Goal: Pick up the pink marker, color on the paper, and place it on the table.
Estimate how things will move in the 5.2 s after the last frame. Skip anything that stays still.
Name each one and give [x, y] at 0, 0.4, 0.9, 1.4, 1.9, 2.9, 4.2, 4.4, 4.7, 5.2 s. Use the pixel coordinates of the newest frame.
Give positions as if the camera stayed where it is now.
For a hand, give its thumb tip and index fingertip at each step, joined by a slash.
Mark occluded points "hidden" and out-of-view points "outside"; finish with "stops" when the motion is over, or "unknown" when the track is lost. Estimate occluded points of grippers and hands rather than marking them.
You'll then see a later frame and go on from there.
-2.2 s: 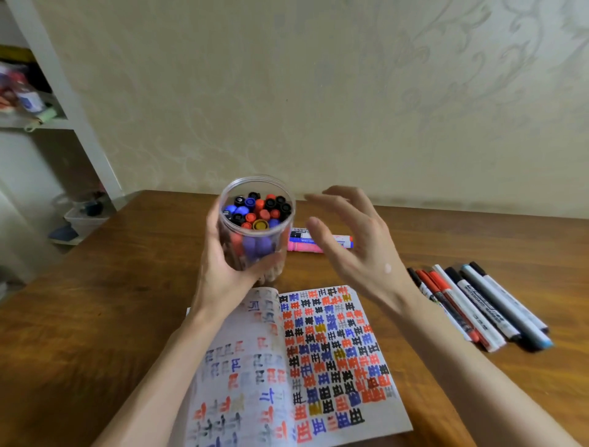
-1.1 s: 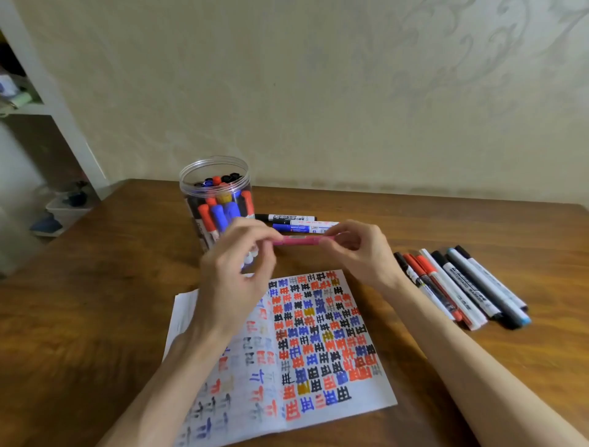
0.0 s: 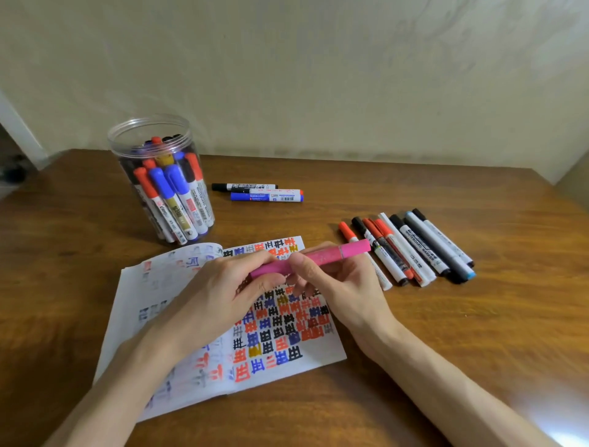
pink marker: [315, 257] [325, 259] [335, 261] [353, 295] [350, 306] [349, 309] [352, 306] [352, 308] [355, 302] [359, 279]
pink marker cap: [269, 269] [280, 275] [257, 298] [245, 271] [244, 271] [244, 274] [244, 273] [245, 274] [245, 273] [263, 284]
left hand: [283, 278]/[286, 274] [284, 278]/[288, 289] [266, 283]/[262, 321] [266, 268]/[269, 281] [263, 265]/[268, 275] [264, 267]/[269, 271] [264, 270]/[269, 270] [264, 270]/[270, 270] [265, 271]/[270, 265] [270, 297]/[281, 263]
right hand: [295, 257]/[291, 264] [302, 262]/[298, 269] [313, 262]/[312, 268] [325, 305]/[325, 314] [320, 318]/[321, 327] [319, 323]/[322, 333] [322, 314]/[323, 326] [323, 318]/[325, 331] [324, 312]/[327, 326] [333, 281]/[333, 277]

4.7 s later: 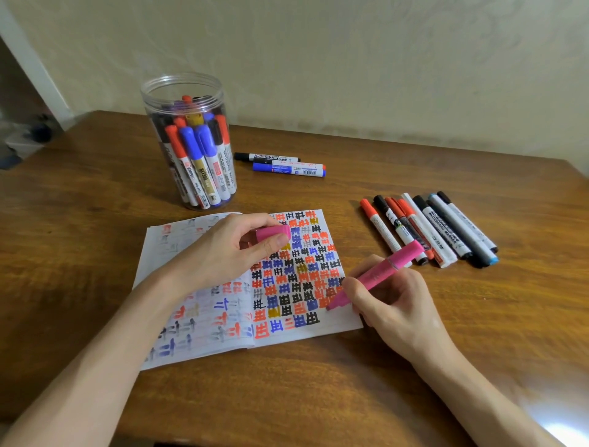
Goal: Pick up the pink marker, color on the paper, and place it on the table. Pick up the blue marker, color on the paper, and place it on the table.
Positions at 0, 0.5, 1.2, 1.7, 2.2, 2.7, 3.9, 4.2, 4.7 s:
pink marker: [376, 274] [386, 247] [354, 237] [335, 191] [344, 197] [336, 210] [393, 211] [397, 207] [399, 205]
pink marker cap: [272, 234] [292, 245] [295, 244] [282, 220] [287, 230] [291, 231] [370, 205] [374, 201] [374, 200]
left hand: [289, 238]/[292, 234] [293, 261]/[305, 230] [298, 254]/[306, 234] [281, 229]/[292, 212] [286, 238]/[296, 212] [293, 243]/[303, 225] [288, 236]/[300, 207] stops
right hand: [344, 281]/[346, 295] [357, 251]/[357, 247] [353, 249]/[336, 238] [328, 230]/[321, 227] [324, 238]/[317, 233] [322, 244]/[318, 234] [380, 231]/[387, 214] [381, 224]/[387, 207] [371, 219]/[382, 201]

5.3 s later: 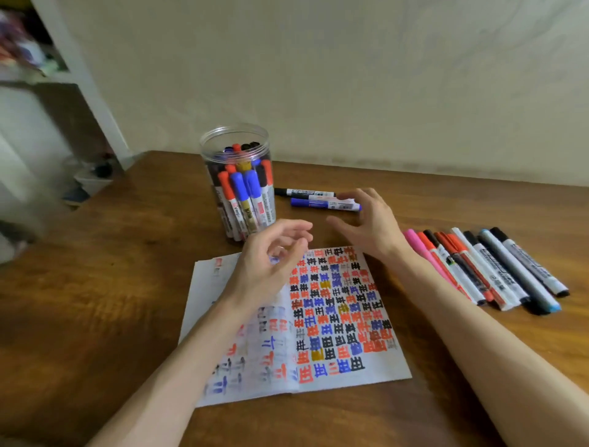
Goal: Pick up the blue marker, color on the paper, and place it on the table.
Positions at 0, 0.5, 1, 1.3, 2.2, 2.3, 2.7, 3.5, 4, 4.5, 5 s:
blue and white marker: [325, 204] [326, 214] [359, 249] [392, 278] [427, 309] [430, 319] [425, 322] [430, 322] [431, 319] [426, 322] [426, 320]
blue marker cap: [299, 202] [297, 210] [313, 259] [340, 285] [322, 266] stops
left hand: [306, 240]/[311, 225] [300, 236]/[302, 219] [324, 263]/[327, 245] [352, 294]/[354, 284] [326, 275]/[338, 257] [328, 277]/[339, 257] stops
right hand: [328, 218]/[337, 196] [336, 215]/[339, 210] [374, 249]/[369, 248] [367, 278]/[361, 281] [387, 320]/[392, 333] [388, 328]/[395, 343] [382, 332]/[389, 345] [386, 330]/[394, 344] [389, 329]/[397, 344] [383, 331]/[390, 343] [384, 331]/[393, 344]

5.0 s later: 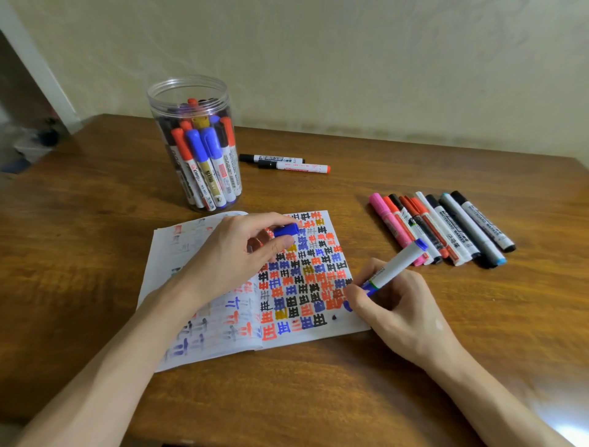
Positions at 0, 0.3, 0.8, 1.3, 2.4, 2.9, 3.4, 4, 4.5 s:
blue and white marker: [385, 274] [389, 271] [395, 268] [374, 194] [324, 216] [315, 230] [318, 230] [371, 221] [382, 213]
blue marker cap: [286, 230] [286, 231] [289, 235] [291, 232] [277, 219] [276, 225] [280, 226] [354, 210] [370, 203]
left hand: [291, 240]/[300, 216] [290, 241]/[299, 215] [293, 245]/[301, 213] [294, 242]/[297, 226] [280, 228]/[289, 211] [276, 232]/[285, 213] [285, 232]/[292, 217] [286, 230]/[290, 188] [282, 229]/[290, 194]
right hand: [346, 287]/[354, 298] [353, 280]/[357, 294] [354, 280]/[360, 293] [339, 204]/[339, 211] [341, 218]/[334, 219] [320, 237]/[317, 219] [322, 238]/[320, 221] [368, 231]/[380, 219] [382, 222]/[384, 209]

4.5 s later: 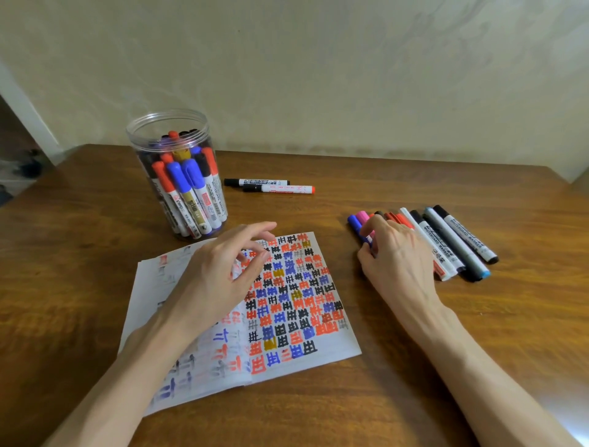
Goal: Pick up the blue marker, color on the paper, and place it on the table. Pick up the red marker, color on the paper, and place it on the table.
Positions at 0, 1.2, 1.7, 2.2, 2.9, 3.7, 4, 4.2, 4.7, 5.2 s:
blue and white marker: [364, 235] [372, 254] stops
white marker with red end: [280, 189] [278, 194] [303, 236] [330, 251] [364, 275] [366, 298] stops
black marker cap: [252, 188] [252, 190] [260, 244] [283, 267] [271, 260] [275, 271] [275, 271] [274, 270] [275, 267] [278, 274]
left hand: [268, 256]/[274, 220] [247, 229]/[249, 208] [263, 249]/[267, 227] [290, 272]/[292, 278] [279, 265]/[288, 254] [284, 277]/[292, 260] [284, 278]/[291, 260] [283, 278]/[291, 259] [282, 274]/[287, 256] [281, 281]/[283, 258]
right hand: [368, 241]/[369, 227] [292, 194]/[294, 184] [322, 233]/[320, 234] [312, 250]/[307, 265] [332, 287]/[336, 299] [331, 315]/[338, 325] [326, 321]/[334, 328] [330, 317]/[338, 326] [328, 318]/[340, 327] [328, 317]/[334, 324]

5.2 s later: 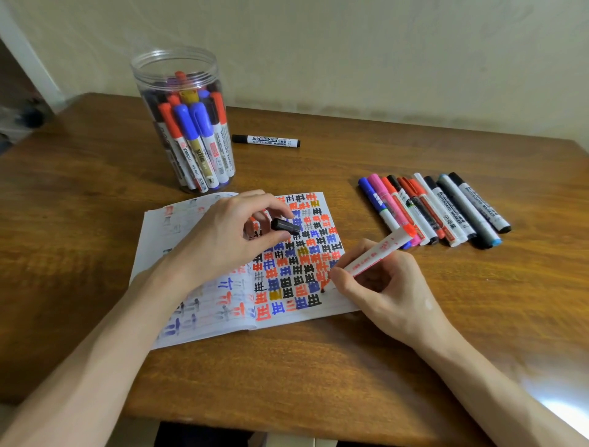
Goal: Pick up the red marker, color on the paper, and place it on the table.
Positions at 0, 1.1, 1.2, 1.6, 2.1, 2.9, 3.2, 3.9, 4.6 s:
white marker with red end: [374, 254] [377, 251] [376, 251] [381, 237] [368, 197] [328, 190] [320, 198] [315, 207] [309, 208]
black marker cap: [286, 227] [287, 227] [288, 227] [293, 226] [293, 218] [277, 197] [270, 196] [267, 200] [289, 192]
left hand: [288, 236]/[292, 213] [287, 233]/[290, 215] [288, 234]/[291, 216] [291, 231]/[302, 215] [288, 222]/[297, 210] [276, 203]/[283, 193] [271, 202]/[278, 187] [266, 206]/[277, 191] [283, 210]/[284, 164]
right hand: [334, 271]/[340, 279] [338, 265]/[344, 276] [337, 270]/[345, 280] [343, 249]/[346, 248] [334, 204]/[332, 203] [336, 186]/[322, 181] [342, 207]/[335, 202] [332, 219]/[327, 204] [313, 213]/[325, 221]

